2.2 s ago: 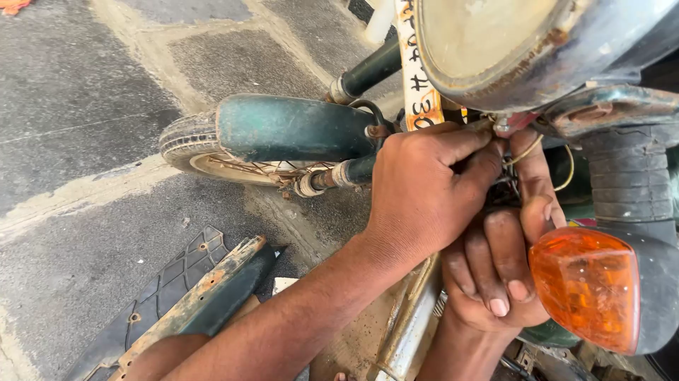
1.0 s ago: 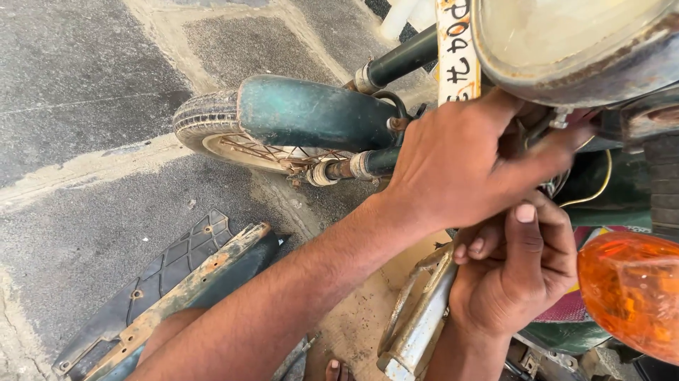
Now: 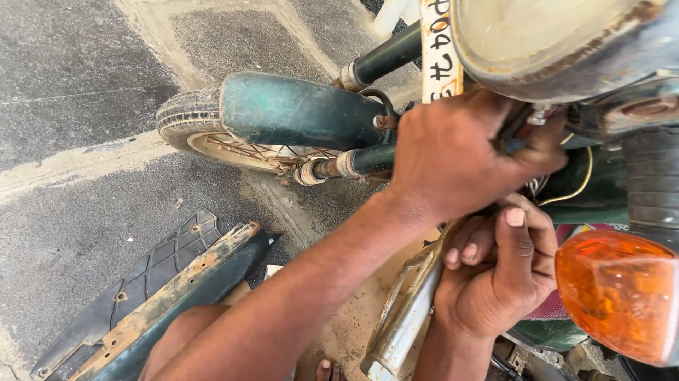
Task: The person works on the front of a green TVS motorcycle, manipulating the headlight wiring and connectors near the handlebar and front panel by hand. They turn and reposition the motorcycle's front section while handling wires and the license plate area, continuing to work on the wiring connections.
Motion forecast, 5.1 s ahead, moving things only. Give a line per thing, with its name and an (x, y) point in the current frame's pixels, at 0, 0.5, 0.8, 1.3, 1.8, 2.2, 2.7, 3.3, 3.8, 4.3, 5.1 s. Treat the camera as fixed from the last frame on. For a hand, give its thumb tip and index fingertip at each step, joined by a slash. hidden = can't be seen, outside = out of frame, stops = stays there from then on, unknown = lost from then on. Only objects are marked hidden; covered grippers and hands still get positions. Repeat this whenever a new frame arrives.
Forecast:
headlight wiring with red connector: (541, 175) (554, 158) (551, 160) (553, 157) (565, 171) (556, 174) (570, 165) (562, 155) (549, 156) (535, 160) (556, 168)
left hand: (567, 142)/(525, 101) (556, 134)/(517, 110) (538, 138)/(521, 117) (530, 140)/(515, 121) (569, 142)/(531, 99) (569, 121)/(522, 132) (563, 132)/(530, 133) (544, 146)/(522, 148) (524, 162)/(528, 139) (515, 175)/(520, 144) (553, 155)/(543, 151)
right hand: (518, 215)/(500, 209) (535, 217)/(514, 208) (536, 220)/(522, 206) (541, 218)/(524, 205) (547, 229)/(530, 212) (540, 227)/(521, 209) (552, 229)/(531, 208) (553, 229)/(535, 209) (551, 236)/(535, 218) (546, 234)/(520, 223) (542, 239)/(524, 219)

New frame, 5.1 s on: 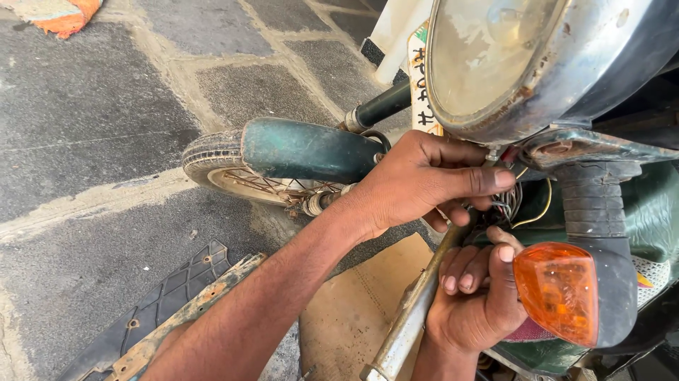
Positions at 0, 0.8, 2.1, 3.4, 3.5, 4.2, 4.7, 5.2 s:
headlight wiring with red connector: (509, 188) (503, 188) (505, 192) (508, 201) (505, 200) (499, 192) (516, 176) hidden
left hand: (502, 177)/(502, 175) (497, 203)/(501, 182) (458, 185)/(488, 172) (534, 155)/(498, 142) (528, 153)/(501, 134) (510, 148)/(504, 140) (505, 142)/(517, 155) (499, 129)/(507, 163)
right hand: (508, 253)/(492, 235) (507, 254)/(493, 242) (511, 255)/(496, 239) (499, 252)/(485, 237) (500, 253)/(486, 238) (493, 248)/(478, 233) (491, 245)/(473, 253) (494, 244)/(479, 239)

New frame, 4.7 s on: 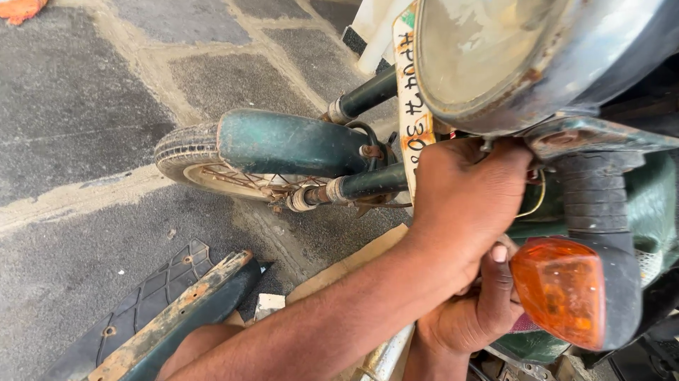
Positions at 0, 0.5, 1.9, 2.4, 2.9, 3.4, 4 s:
headlight wiring with red connector: (534, 182) hidden (517, 167) (498, 169) (510, 165) stops
left hand: (522, 145)/(533, 158) (515, 130)/(522, 167) (517, 156)/(513, 155) (491, 183)/(473, 158) (511, 181)/(491, 160) (497, 176)/(482, 162) (507, 168)/(490, 171)
right hand: (502, 255)/(483, 264) (504, 253)/(488, 247) (500, 247)/(470, 248) (501, 248)/(485, 229) (508, 244)/(492, 230) (514, 246)/(496, 228) (508, 248)/(490, 231)

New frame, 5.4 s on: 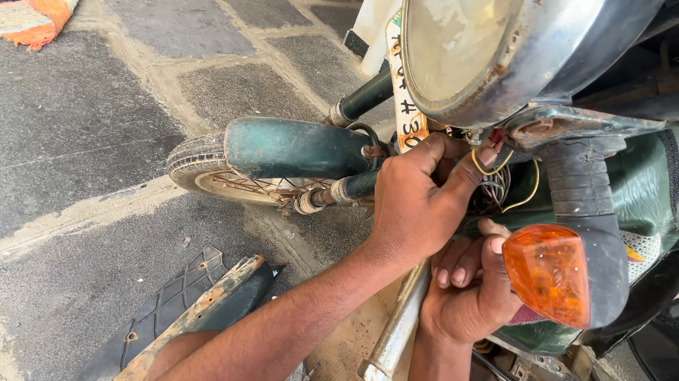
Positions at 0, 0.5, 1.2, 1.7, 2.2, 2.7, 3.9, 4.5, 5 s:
headlight wiring with red connector: (493, 165) (499, 166) (504, 172) (502, 168) (508, 167) (499, 167) (496, 169) stops
left hand: (489, 154)/(467, 168) (486, 156)/(466, 154) (511, 161)/(482, 139) (501, 164)/(479, 170) (504, 161)/(475, 173) (493, 167)/(475, 165) (490, 167)/(476, 172) (480, 166)/(477, 163) (485, 171)/(474, 163)
right hand: (501, 242)/(483, 231) (505, 244)/(491, 230) (505, 246)/(486, 232) (506, 247)/(491, 231) (495, 213)/(550, 174) (483, 209)/(526, 146) (491, 189)/(522, 137) (501, 175)/(515, 134) (496, 177)/(514, 134)

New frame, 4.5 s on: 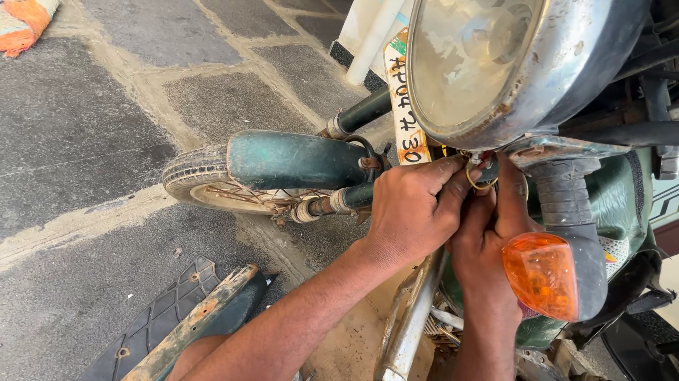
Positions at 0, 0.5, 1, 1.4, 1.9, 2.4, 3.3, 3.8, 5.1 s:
headlight wiring with red connector: (483, 177) (483, 173) (480, 170) (485, 173) (486, 174) (497, 176) (485, 177) (490, 175) (498, 178)
left hand: (472, 173)/(469, 170) (476, 177)/(466, 169) (462, 169)/(459, 156) (470, 179)/(465, 168) (470, 177)/(470, 166) (493, 186)/(481, 171) (476, 179)/(472, 166) (482, 175)/(480, 157) (489, 175)/(475, 177)
right hand: (490, 181)/(502, 144) (486, 182)/(501, 143) (492, 182)/(495, 141) (484, 187)/(502, 145) (484, 187)/(515, 143) (492, 202)/(511, 148) (476, 199)/(504, 147) stops

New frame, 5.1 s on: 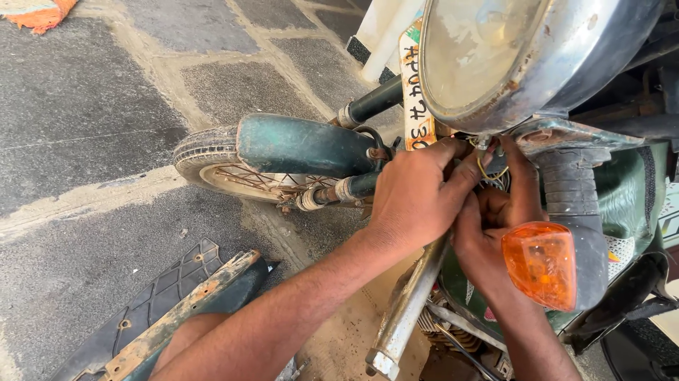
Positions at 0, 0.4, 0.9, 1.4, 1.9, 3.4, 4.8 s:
headlight wiring with red connector: (492, 165) (491, 165) (482, 162) (481, 162) (479, 159) (481, 155) (484, 160)
left hand: (483, 159)/(469, 164) (481, 157)/(467, 156) (473, 154)/(468, 151) (461, 159)/(466, 140) (463, 150)/(468, 146) (477, 150)/(475, 144) (470, 165)/(472, 149)
right hand: (469, 188)/(510, 134) (474, 194)/(509, 138) (463, 189)/(501, 129) (466, 184)/(499, 127) (470, 189)/(495, 127) (454, 203)/(503, 139) (457, 204)/(507, 133)

